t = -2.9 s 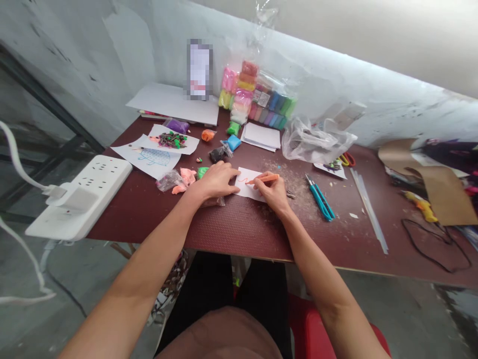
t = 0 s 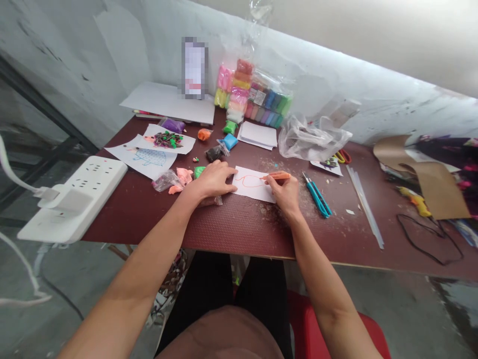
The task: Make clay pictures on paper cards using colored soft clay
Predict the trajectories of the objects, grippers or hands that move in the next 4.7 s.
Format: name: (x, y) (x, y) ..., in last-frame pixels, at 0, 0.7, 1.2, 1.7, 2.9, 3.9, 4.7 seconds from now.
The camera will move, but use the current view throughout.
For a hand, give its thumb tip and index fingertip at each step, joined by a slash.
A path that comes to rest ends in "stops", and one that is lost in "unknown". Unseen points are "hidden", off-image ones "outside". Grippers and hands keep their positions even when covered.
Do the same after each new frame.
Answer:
orange marker pen: (276, 177) (281, 183) (267, 183) (273, 182) (282, 181) (281, 181) (287, 182)
right hand: (266, 176)/(265, 178) (271, 183)/(268, 185) (255, 184)/(252, 189) (263, 184)/(260, 189) (272, 182)/(270, 184) (273, 182)/(269, 184) (278, 184)/(277, 186)

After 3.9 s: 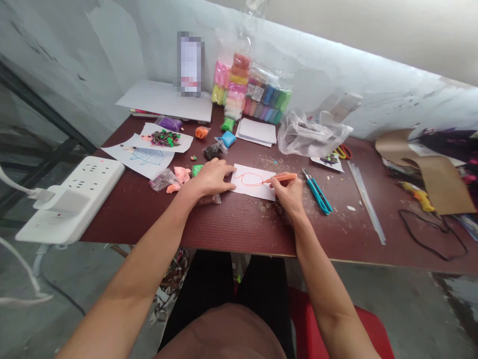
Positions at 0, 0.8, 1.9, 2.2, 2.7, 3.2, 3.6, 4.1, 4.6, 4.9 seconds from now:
orange marker pen: (281, 178) (287, 179) (283, 185) (283, 184) (283, 184) (283, 184) (284, 183) (275, 173) (258, 175) (256, 179)
right hand: (272, 180)/(269, 182) (277, 181)/(276, 184) (287, 184)/(279, 171) (270, 180)/(265, 175) (261, 177)/(257, 181) (288, 184)/(278, 184) (288, 184)/(278, 186) (269, 173)/(269, 174) (250, 171)/(246, 173) (246, 175)/(242, 177)

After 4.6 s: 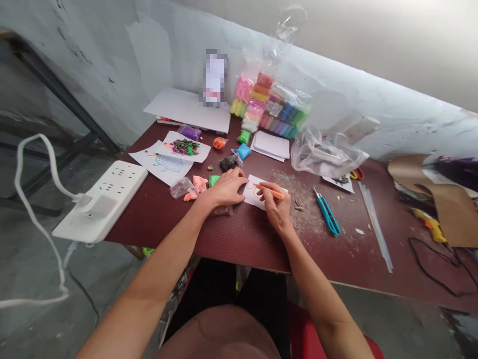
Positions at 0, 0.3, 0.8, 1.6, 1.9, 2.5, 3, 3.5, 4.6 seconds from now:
orange marker pen: (270, 191) (269, 196) (265, 196) (263, 196) stops
right hand: (264, 188)/(258, 188) (259, 190)/(255, 192) (256, 191)/(255, 193) (254, 191)/(252, 192) stops

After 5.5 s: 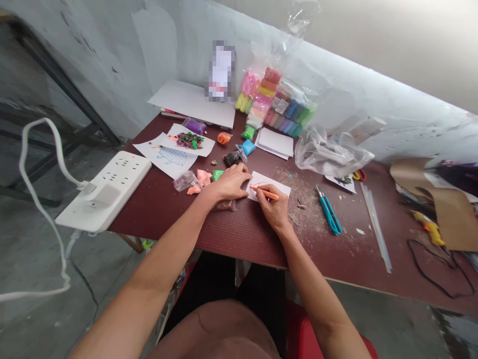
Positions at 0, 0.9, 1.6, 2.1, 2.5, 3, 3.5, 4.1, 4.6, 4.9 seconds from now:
right hand: (257, 189)/(254, 191) (265, 188)/(263, 194) (259, 189)/(257, 192) (264, 188)/(262, 194) (265, 188)/(263, 193) (265, 188)/(263, 193) (260, 189)/(257, 192) (263, 189)/(262, 195) stops

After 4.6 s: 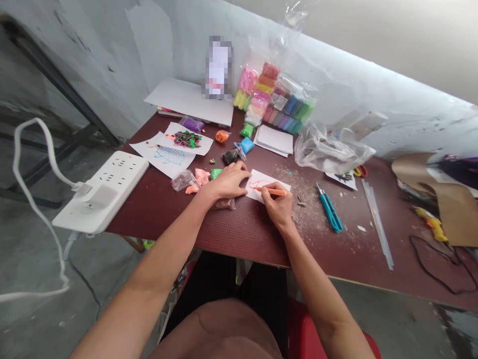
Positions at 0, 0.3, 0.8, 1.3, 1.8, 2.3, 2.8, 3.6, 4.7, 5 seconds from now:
orange marker pen: (272, 190) (274, 191) (297, 206) stops
bag of green clay: (215, 174) (215, 174) (215, 174) (215, 174) (215, 174) (220, 178) (233, 164) (222, 152) stops
bag of brown clay: (225, 204) (225, 204) (225, 204) (225, 204) (225, 204) (225, 204) (225, 204) (216, 204) (247, 174) (248, 174)
left hand: (244, 191)/(251, 181) (244, 190)/(251, 180) (243, 185)/(250, 178) (227, 156)/(237, 157) (225, 162)/(227, 153) (224, 154)/(229, 151) (238, 160)/(241, 157) (214, 145)/(221, 135) (248, 173)/(255, 166) (251, 171)/(251, 169)
right hand: (264, 188)/(262, 193) (265, 187)/(264, 193) (298, 205)/(292, 194) (291, 202)/(286, 195) (240, 175)/(236, 182) (228, 176)/(227, 178) (238, 165)/(238, 168) (224, 199)/(228, 197) (253, 169)/(260, 174) (253, 173)/(253, 172)

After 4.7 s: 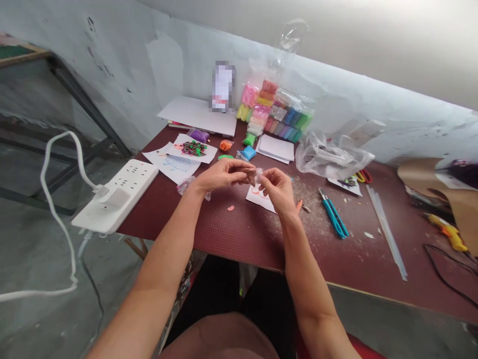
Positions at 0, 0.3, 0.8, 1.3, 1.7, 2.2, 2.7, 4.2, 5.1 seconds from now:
bag of brown clay: (247, 177) (247, 177) (249, 185) (251, 175) (250, 181) (251, 179) (253, 179) (275, 184) (225, 175)
small piece of brown clay: hidden hidden hidden hidden hidden hidden hidden (247, 171) (262, 183)
left hand: (250, 178)/(256, 171) (252, 176)/(252, 174) (254, 179)/(248, 179) (256, 171)/(253, 173) (252, 178)/(251, 179) (255, 177)/(254, 176) (252, 175)/(250, 173) (248, 174)/(255, 174) (265, 183)/(266, 171)
right hand: (254, 175)/(261, 179) (254, 178)/(254, 177) (251, 189)/(251, 185) (252, 179)/(251, 175) (248, 184)/(248, 181) (251, 182)/(253, 177) (250, 181)/(252, 175) (267, 186)/(269, 176) (258, 187)/(260, 187)

